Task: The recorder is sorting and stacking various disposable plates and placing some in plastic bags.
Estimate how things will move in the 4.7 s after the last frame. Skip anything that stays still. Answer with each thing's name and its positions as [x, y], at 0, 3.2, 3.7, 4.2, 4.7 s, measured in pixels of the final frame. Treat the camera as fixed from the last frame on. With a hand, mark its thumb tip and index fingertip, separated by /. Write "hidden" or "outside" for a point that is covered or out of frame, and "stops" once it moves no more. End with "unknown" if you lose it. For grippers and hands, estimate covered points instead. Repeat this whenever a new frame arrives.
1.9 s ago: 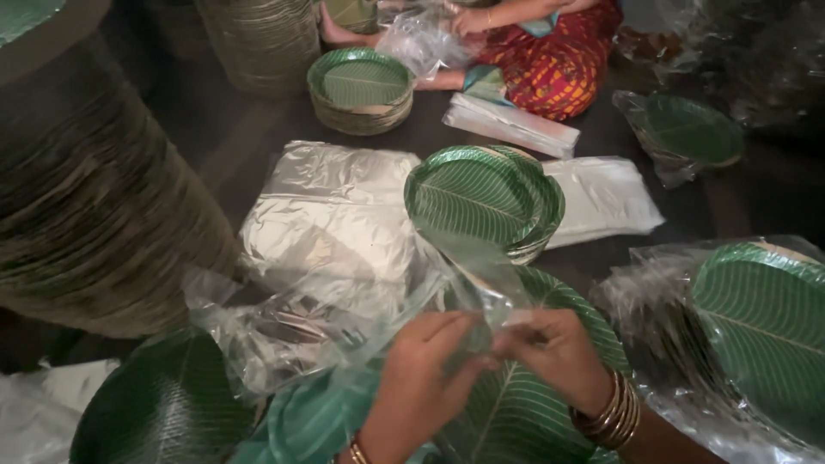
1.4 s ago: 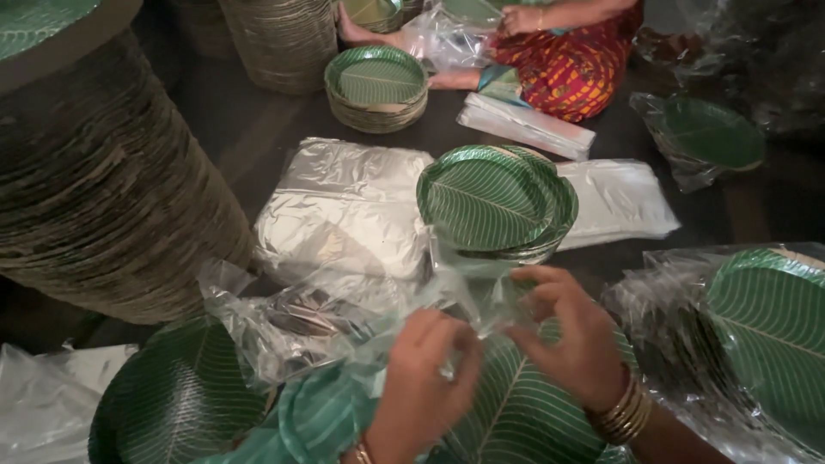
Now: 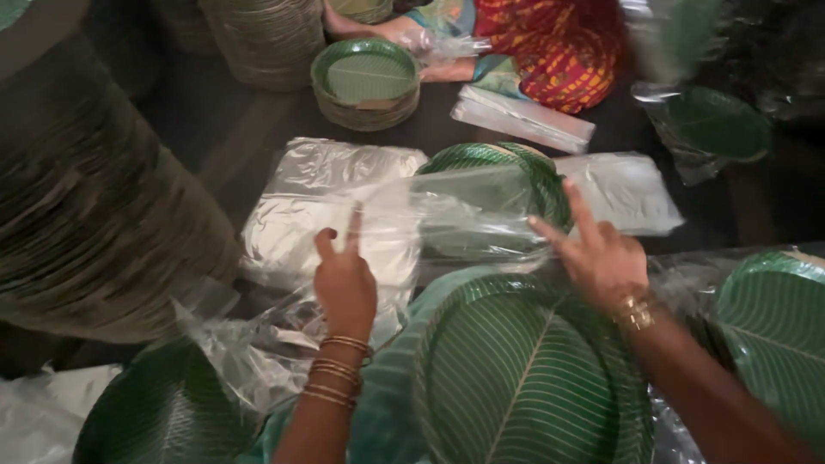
bunch of green leaf-print plates: hidden hidden outside [175, 370] [326, 412]
left hand: [352, 264]/[356, 208] [350, 396]/[339, 373] [328, 415]/[305, 389] outside/[177, 426] outside/[308, 428]
right hand: [575, 254]/[533, 219] [786, 313]/outside [100, 113]/outside [266, 449]/[265, 423] [366, 458]/[347, 446]

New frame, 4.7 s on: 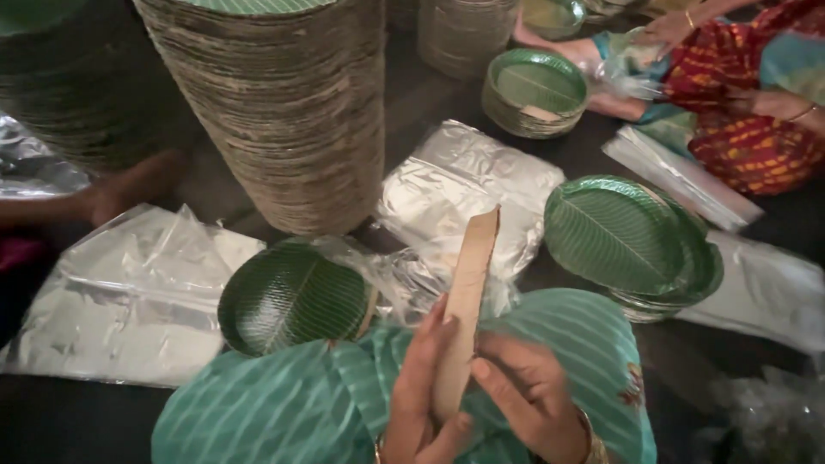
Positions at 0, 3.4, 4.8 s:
bunch of green leaf-print plates: [464, 316] outside [287, 283]
small bunch of green leaf-print plates: [297, 299] [313, 284] [342, 259]
left hand: [470, 417]/[448, 320] outside [328, 387]/[304, 343]
right hand: [480, 367]/[463, 354] [359, 348]/[331, 331] [370, 397]/[359, 384]

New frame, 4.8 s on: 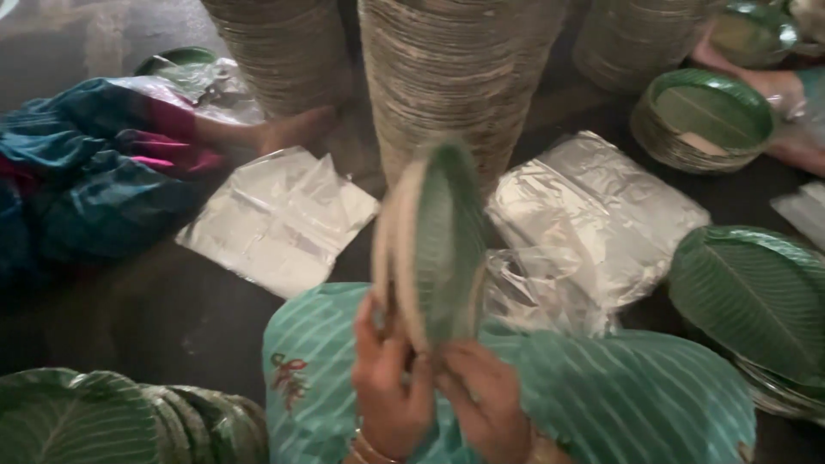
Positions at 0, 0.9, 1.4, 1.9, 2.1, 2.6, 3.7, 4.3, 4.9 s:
bunch of green leaf-print plates: [397, 251] [493, 266] [446, 279] [486, 287] [521, 310] [639, 441] outside outside outside
small bunch of green leaf-print plates: [445, 245] [533, 280] [753, 279] outside [802, 315] [790, 301] stops
left hand: [409, 352]/[399, 307] [501, 369]/[483, 318] [370, 313]/[373, 305] [397, 316]/[402, 306] [430, 322]/[436, 315] [535, 404]/[540, 359] [558, 397]/[570, 379] [543, 439]/[541, 408] [567, 450]/[579, 398]
right hand: [442, 375]/[437, 359] [498, 374]/[495, 350] [823, 373]/outside [787, 374]/[775, 360] [776, 381]/[762, 361] [794, 363]/[793, 340] [619, 376]/[656, 338] [632, 385]/[675, 351] [631, 398]/[672, 363]

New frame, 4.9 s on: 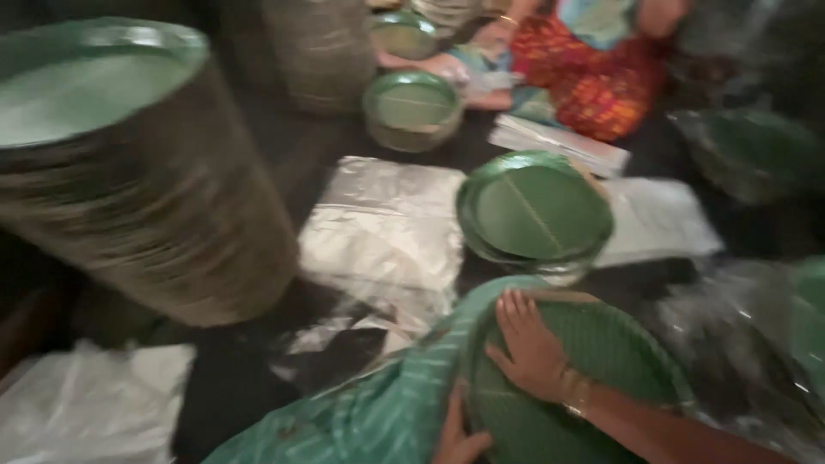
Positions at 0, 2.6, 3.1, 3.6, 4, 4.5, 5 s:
bunch of green leaf-print plates: [574, 380] hidden hidden [459, 333] [526, 390] [556, 407] [544, 401]
thin bunch of green leaf-print plates: hidden outside [104, 85] [447, 321] [529, 377] [557, 399] [544, 397]
right hand: [490, 353]/[495, 306] [123, 110]/[83, 65] [226, 150]/[179, 130] [479, 423]/[445, 414] outside [487, 363]/[502, 313] [494, 349]/[497, 306]

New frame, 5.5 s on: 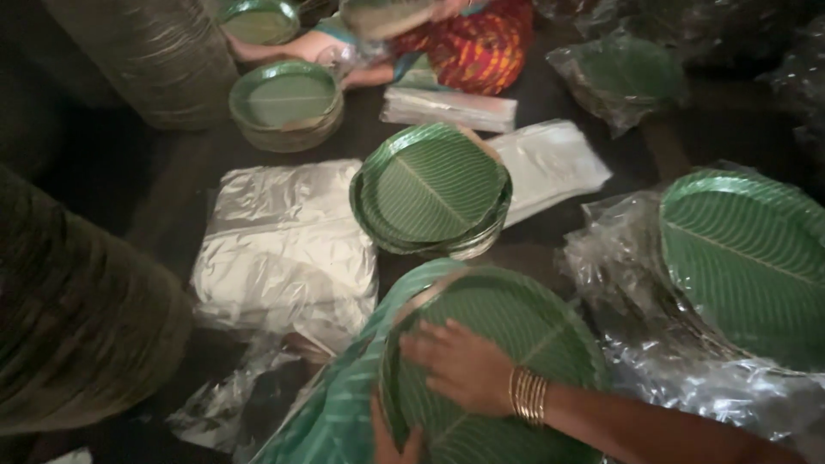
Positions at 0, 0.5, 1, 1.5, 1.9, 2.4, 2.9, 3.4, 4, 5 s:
bunch of green leaf-print plates: [492, 376] [475, 379] [486, 402] [469, 377] [469, 386] [469, 386] [469, 386] [447, 355] [472, 349] [472, 356]
thin bunch of green leaf-print plates: [495, 370] [478, 369] [489, 237] [610, 89] [607, 98] [539, 122] [443, 177] [519, 161] [570, 141] [473, 347]
left hand: [416, 422]/[376, 387] [412, 433]/[354, 392] [379, 381]/[356, 357] [375, 361]/[361, 338] [303, 328]/[284, 326] [293, 326]/[273, 327] [343, 297]/[329, 286] [359, 339]/[348, 321] [167, 339]/[134, 345] [385, 362]/[343, 340]
right hand: [430, 385]/[405, 346] [441, 289]/[443, 257] [586, 167]/[613, 148] [727, 134]/[713, 111] [704, 131]/[687, 122] [627, 145]/[641, 144] [545, 158]/[566, 133] [610, 162]/[634, 140] [669, 157]/[695, 145] [512, 276]/[511, 241]

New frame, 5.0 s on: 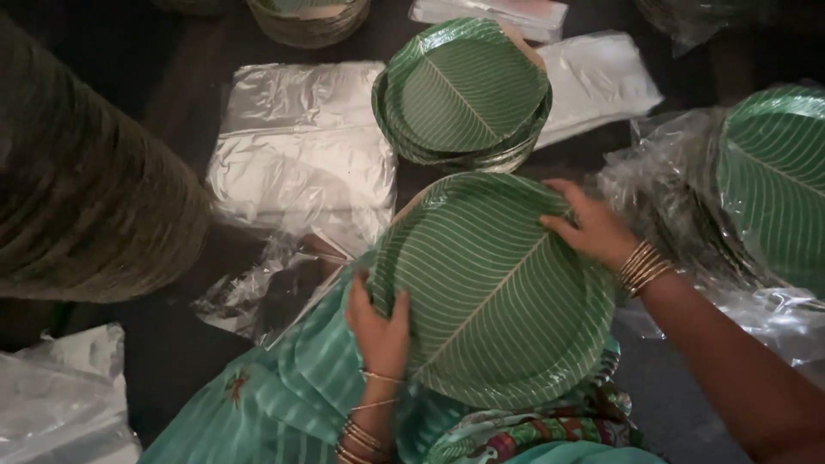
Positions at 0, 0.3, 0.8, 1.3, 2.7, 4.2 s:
bunch of green leaf-print plates: [492, 296] [502, 305] [516, 310] [532, 304] [541, 314] [537, 349]
thin bunch of green leaf-print plates: [494, 287] [497, 301] [505, 306] [523, 299] [538, 310] [537, 341]
crumpled clear plastic bag: [264, 284] [264, 284] [264, 284] [264, 284] [264, 284] [414, 272]
left hand: [402, 295]/[360, 270] [434, 321]/[412, 292] [388, 285]/[406, 277] [459, 347]/[424, 316] [458, 363]/[422, 322] [418, 235]/[377, 166]
right hand: [543, 218]/[546, 180] [519, 240]/[521, 189] [449, 369]/[406, 344] [450, 251]/[459, 201] [468, 271]/[471, 222] [472, 308]/[445, 287]

